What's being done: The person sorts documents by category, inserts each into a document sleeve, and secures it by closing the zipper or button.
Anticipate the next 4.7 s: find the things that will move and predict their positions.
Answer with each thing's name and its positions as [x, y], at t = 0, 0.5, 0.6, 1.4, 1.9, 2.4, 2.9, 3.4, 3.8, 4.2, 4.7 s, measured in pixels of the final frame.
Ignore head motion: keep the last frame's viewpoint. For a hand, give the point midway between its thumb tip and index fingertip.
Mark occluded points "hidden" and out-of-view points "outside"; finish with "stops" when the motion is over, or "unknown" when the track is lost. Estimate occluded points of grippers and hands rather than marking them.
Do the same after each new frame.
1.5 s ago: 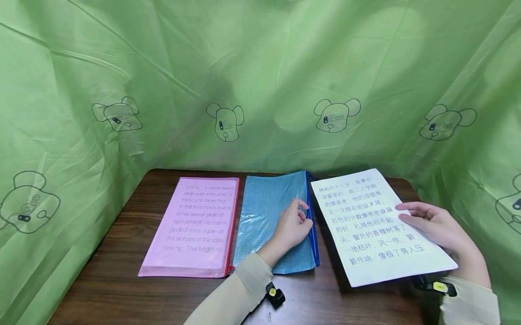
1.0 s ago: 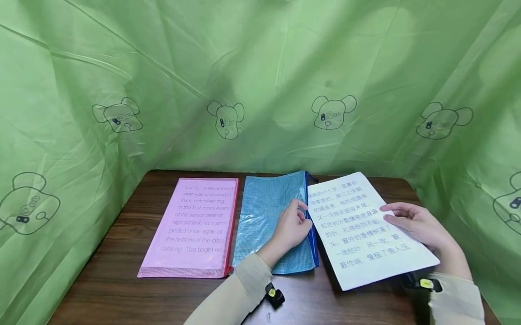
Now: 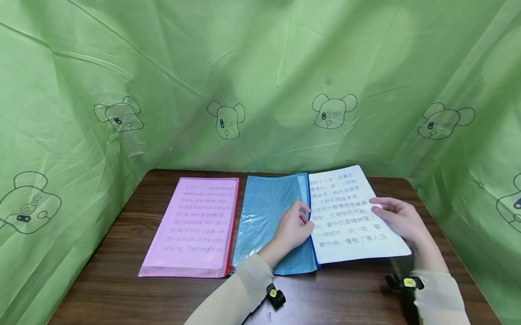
white sheet with Chinese text: [349, 214] [347, 213] [346, 213] [332, 217] [322, 217] [318, 216] [306, 217] [312, 215] [309, 214] [297, 217] [302, 217]
right hand: [372, 205] [370, 204] [370, 203] [355, 209] [344, 209] [339, 209] [329, 210] [335, 208] [333, 208] [322, 213] [325, 214]

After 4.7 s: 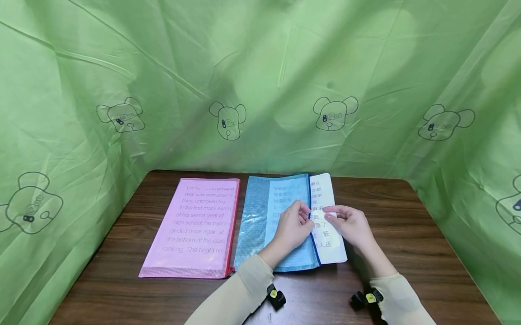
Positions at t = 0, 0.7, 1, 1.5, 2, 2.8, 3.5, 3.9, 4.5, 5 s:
white sheet with Chinese text: [302, 218] [292, 220] [291, 219] [285, 221] [283, 222] [276, 224] [278, 225] [278, 224] [277, 232] [278, 238]
blue zippered document sleeve: [278, 221] [279, 222] [280, 221] [281, 222] [282, 222] [276, 224] [277, 225] [277, 224] [276, 232] [278, 238]
left hand: [309, 219] [312, 219] [312, 218] [314, 219] [315, 220] [309, 224] [303, 180] [302, 182] [305, 188] [306, 185]
right hand: [325, 214] [317, 215] [324, 213] [316, 216] [315, 219] [326, 209] [315, 182] [312, 183] [310, 187] [313, 188]

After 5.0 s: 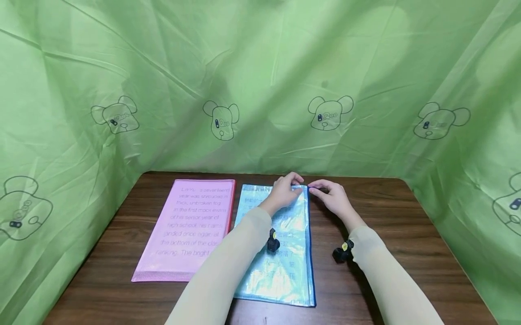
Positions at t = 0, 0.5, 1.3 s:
left hand: [302, 186] [301, 185] [294, 172]
right hand: [309, 188] [309, 191] [311, 210]

